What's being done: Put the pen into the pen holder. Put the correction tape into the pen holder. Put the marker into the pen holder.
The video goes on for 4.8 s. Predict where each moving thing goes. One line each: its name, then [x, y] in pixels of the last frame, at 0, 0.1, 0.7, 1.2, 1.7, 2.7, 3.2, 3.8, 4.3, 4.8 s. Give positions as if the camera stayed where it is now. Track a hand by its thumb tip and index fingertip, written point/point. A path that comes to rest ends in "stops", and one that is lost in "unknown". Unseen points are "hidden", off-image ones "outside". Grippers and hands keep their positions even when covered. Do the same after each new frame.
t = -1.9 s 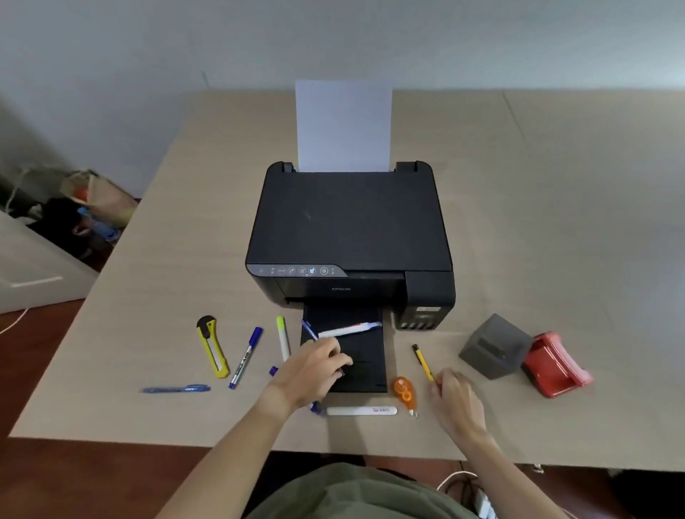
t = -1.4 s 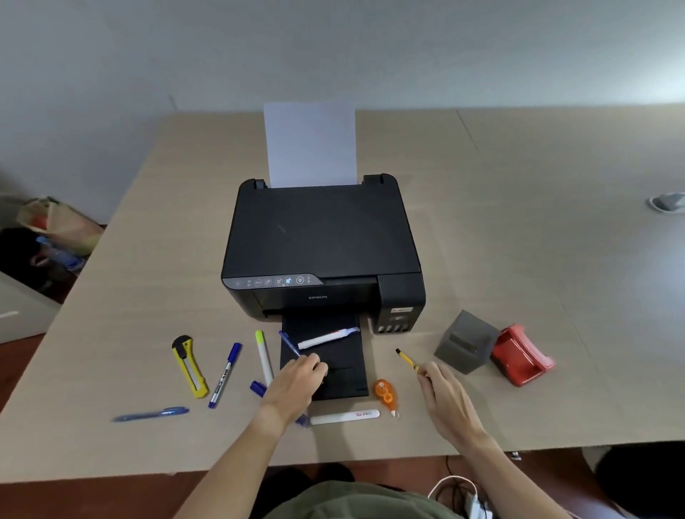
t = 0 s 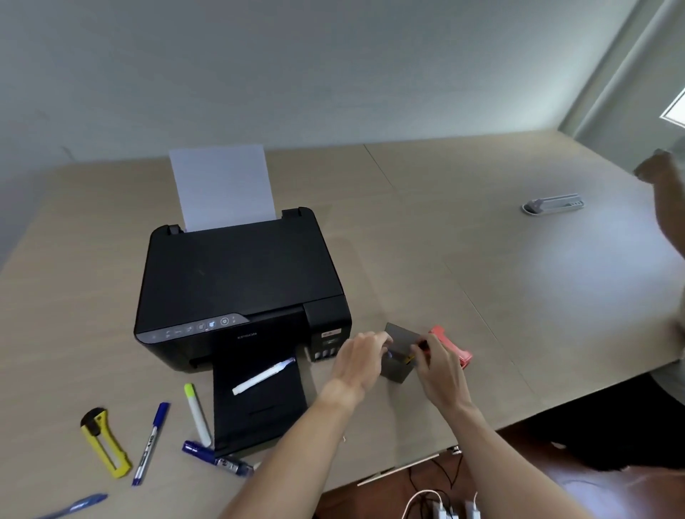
orange correction tape: [335, 425] [335, 425] [335, 425] [330, 424] [382, 352] [389, 348] stops
white marker: [283, 445] [283, 445] [283, 445] [290, 453] [313, 413] [382, 350] stops
thick blue marker: [217, 459] [217, 459] [217, 459] [217, 459] [217, 459] [217, 459] [217, 459] [213, 503] [300, 427] [362, 335]
white pen with blue cap and red label: [263, 376] [263, 376] [263, 376] [263, 376] [263, 376] [263, 376] [263, 376] [269, 372] [332, 373] [420, 313]
left hand: [384, 343]/[390, 343] [376, 344]/[384, 345] [297, 439]/[295, 444] [269, 459]/[274, 446] [320, 408]/[310, 413] [376, 340]/[378, 327] [249, 434]/[251, 440] outside/[200, 508] [296, 430]/[298, 421] [359, 328]/[362, 323]
right hand: [417, 348]/[417, 351] [416, 349]/[415, 350] [344, 423]/[347, 408] [321, 430]/[319, 411] [380, 366]/[375, 339] [416, 362]/[408, 366] [323, 382]/[317, 374] [290, 389]/[292, 377] [343, 361]/[344, 370] [430, 300]/[426, 308]

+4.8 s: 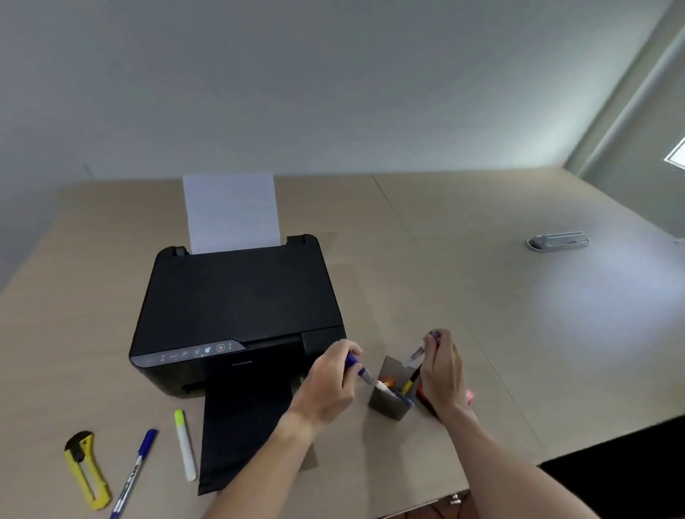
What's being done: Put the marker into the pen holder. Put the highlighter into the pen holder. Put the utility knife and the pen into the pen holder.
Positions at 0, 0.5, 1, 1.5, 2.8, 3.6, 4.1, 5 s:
thick blue marker: [360, 369] [388, 369] [391, 378] stops
white pen with blue cap and red label: [421, 349] [416, 364] [399, 375] stops
white highlighter with yellow-green cap: [185, 444] [185, 444] [185, 444] [185, 444] [197, 426] [412, 362] [405, 378] [405, 378]
slim blue-capped marker: [134, 473] [134, 473] [134, 473] [134, 473] [148, 415] [385, 345] [392, 364] hidden
left hand: [357, 362]/[361, 357] [392, 356]/[396, 346] [382, 359]/[389, 354] [205, 465]/[212, 471] [138, 403]/[143, 404] [388, 340]/[393, 342] [389, 352]/[396, 345] [122, 488]/[123, 493]
right hand: [432, 337]/[427, 345] [419, 351]/[420, 359] [437, 396]/[433, 406] [296, 427]/[297, 436] [217, 397]/[208, 406] [435, 353]/[431, 343] [430, 391]/[428, 377] [188, 429]/[186, 434]

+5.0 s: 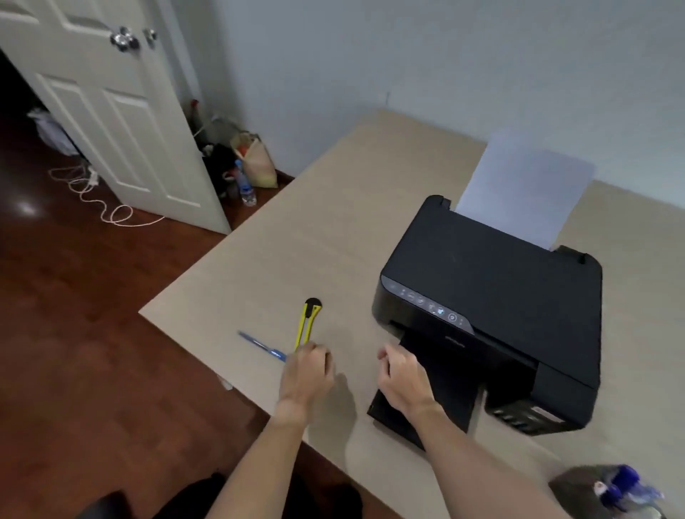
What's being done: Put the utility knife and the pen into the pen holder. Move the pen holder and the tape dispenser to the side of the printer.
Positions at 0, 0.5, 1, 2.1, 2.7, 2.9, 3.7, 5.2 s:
yellow pen with black cap: [646, 513] [646, 513] [646, 513] [646, 513] [646, 513] [646, 513] hidden [610, 332]
yellow utility knife: [307, 323] [307, 323] [294, 360] outside outside outside outside [643, 352]
blue ballpoint pen: [263, 346] [257, 353] [285, 374] [648, 486] outside outside hidden hidden
dark gray pen holder: [594, 494] [594, 494] [594, 494] [594, 494] [594, 494] [594, 494] outside [596, 365]
red tape dispenser: outside outside outside outside outside outside outside [661, 395]
left hand: [325, 363]/[324, 367] [267, 374]/[274, 358] [270, 389]/[276, 376] [615, 477]/[619, 492] outside outside outside/[681, 513] [607, 343]/[608, 328]
right hand: [385, 361]/[382, 363] [316, 368]/[307, 342] [326, 366]/[316, 353] outside outside outside outside [614, 410]/[651, 377]

